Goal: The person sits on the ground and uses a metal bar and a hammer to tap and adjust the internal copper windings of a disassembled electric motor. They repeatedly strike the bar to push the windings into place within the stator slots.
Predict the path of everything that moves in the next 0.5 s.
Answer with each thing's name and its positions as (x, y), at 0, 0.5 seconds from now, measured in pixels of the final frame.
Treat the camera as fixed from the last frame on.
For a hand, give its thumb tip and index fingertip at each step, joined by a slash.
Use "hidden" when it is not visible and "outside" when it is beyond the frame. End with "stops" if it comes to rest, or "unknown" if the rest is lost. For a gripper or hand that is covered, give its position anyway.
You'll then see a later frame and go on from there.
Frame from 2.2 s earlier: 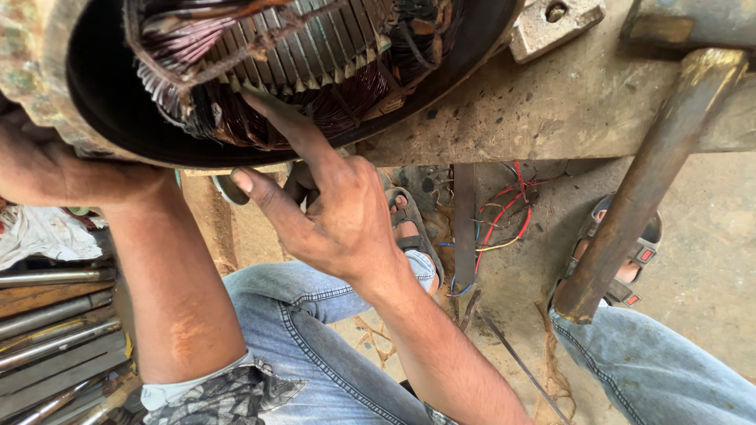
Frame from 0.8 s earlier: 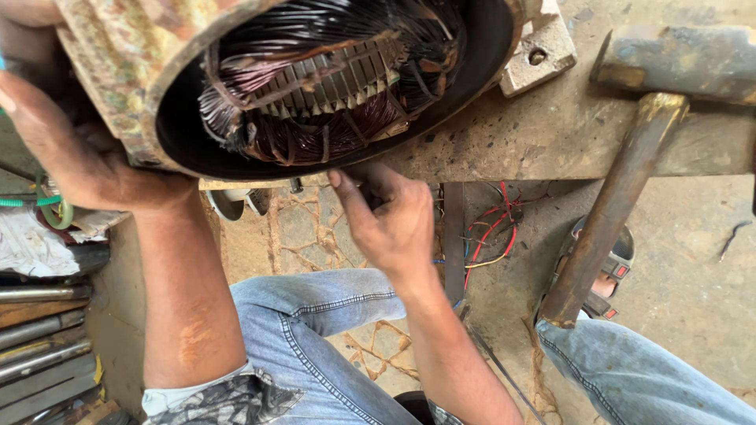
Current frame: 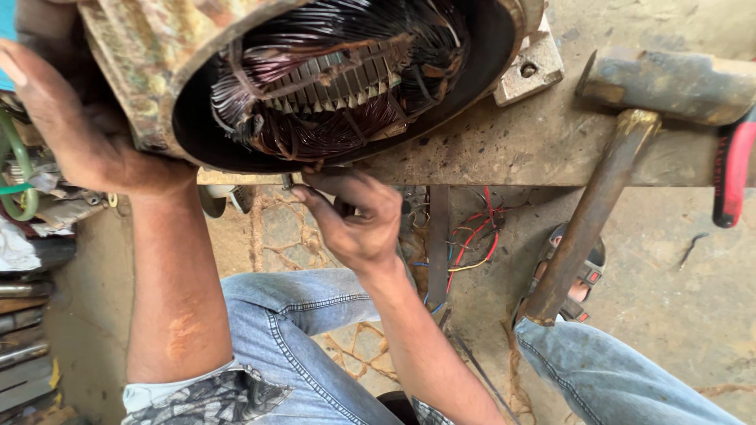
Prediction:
left hand: (67, 96)/(12, 29) (90, 70)/(36, 28)

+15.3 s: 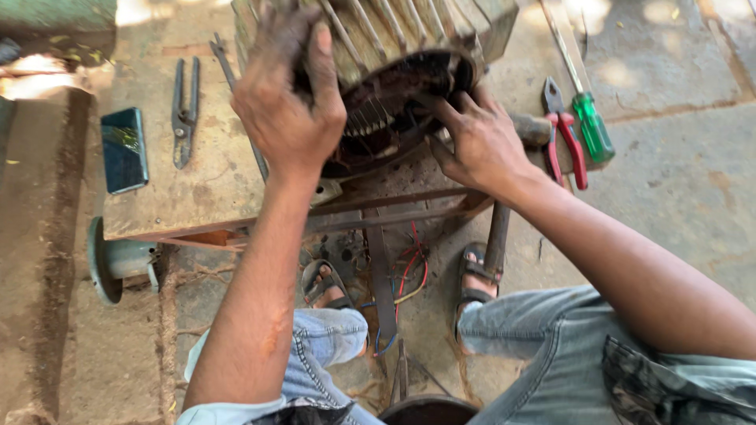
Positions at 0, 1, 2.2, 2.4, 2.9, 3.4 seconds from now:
ribbed electric motor housing with copper windings: (372, 77) (358, 67) (359, 72) (354, 63) stops
heavy hammer with metal handle: (504, 195) (504, 195) (515, 149) (471, 183) (407, 168) (415, 170)
left hand: (320, 33)/(317, 11) (315, 39)/(308, 3) (320, 44)/(314, 12) (321, 47)/(316, 16) (329, 54)/(322, 21) (324, 55)/(316, 22)
right hand: (429, 142)/(425, 100) (394, 131)/(398, 128) (505, 147)/(501, 155) (455, 202)/(466, 187) (415, 178)/(413, 191) (408, 177)/(411, 183)

